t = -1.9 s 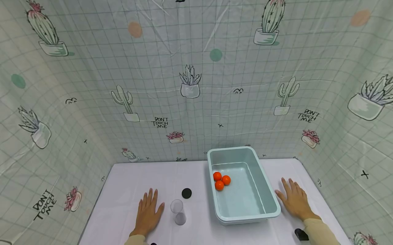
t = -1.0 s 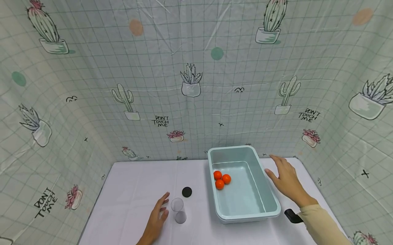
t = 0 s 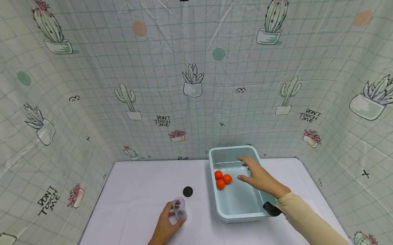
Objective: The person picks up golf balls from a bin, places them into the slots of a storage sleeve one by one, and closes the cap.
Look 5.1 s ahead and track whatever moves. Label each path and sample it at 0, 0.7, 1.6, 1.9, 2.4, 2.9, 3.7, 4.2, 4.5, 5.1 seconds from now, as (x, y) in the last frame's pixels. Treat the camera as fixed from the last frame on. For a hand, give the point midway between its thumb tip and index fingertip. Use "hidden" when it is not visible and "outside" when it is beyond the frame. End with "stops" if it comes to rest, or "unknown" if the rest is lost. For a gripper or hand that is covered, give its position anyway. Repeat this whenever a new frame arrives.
orange golf ball: (220, 184) (220, 184) (220, 184) (220, 184) (220, 184) (220, 188) (224, 194) (230, 183) (229, 179) (210, 182)
right hand: (238, 166) (227, 172) (221, 181) (221, 182) (222, 182) (222, 187) (226, 192) (231, 184) (229, 181) (211, 183)

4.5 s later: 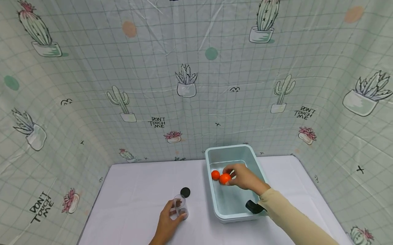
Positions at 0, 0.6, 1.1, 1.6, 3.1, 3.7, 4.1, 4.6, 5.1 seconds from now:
orange golf ball: (225, 179) (206, 183) (191, 192) (184, 195) (183, 208) stops
right hand: (226, 180) (207, 183) (192, 191) (184, 194) (215, 171) (225, 169) (226, 170) (226, 175) (224, 178)

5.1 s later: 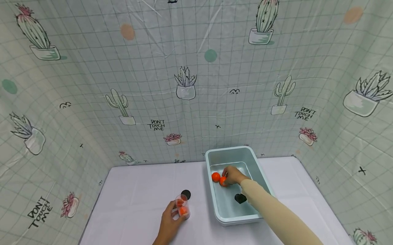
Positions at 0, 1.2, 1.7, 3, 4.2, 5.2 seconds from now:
orange golf ball: (223, 181) (226, 167) (210, 179) (182, 199) (181, 206) (182, 206)
right hand: (225, 180) (225, 168) (210, 178) (183, 198) (186, 195) (218, 169)

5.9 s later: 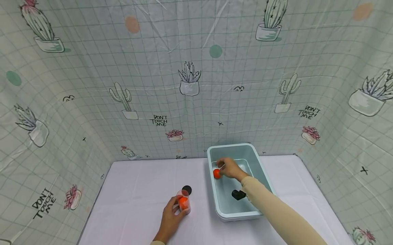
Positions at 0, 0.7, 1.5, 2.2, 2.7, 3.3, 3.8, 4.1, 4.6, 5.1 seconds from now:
orange golf ball: (217, 174) (217, 173) (219, 180) (223, 166) (211, 173) (192, 188) (184, 194) (183, 196) stops
right hand: (219, 169) (217, 173) (219, 180) (222, 166) (211, 173) (192, 187) (184, 193) (184, 195) (184, 194) (190, 188)

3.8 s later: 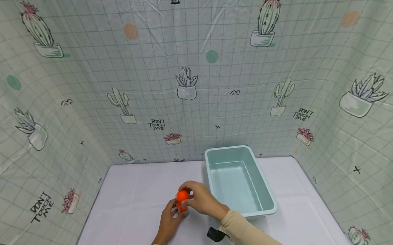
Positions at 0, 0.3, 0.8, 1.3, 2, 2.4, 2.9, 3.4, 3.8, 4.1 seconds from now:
orange golf ball: (182, 196) (182, 198) (181, 198) (181, 201) stops
right hand: (183, 196) (182, 198) (182, 196) (188, 190) (191, 193) (191, 195) (189, 192) (185, 190) (186, 190) (188, 184)

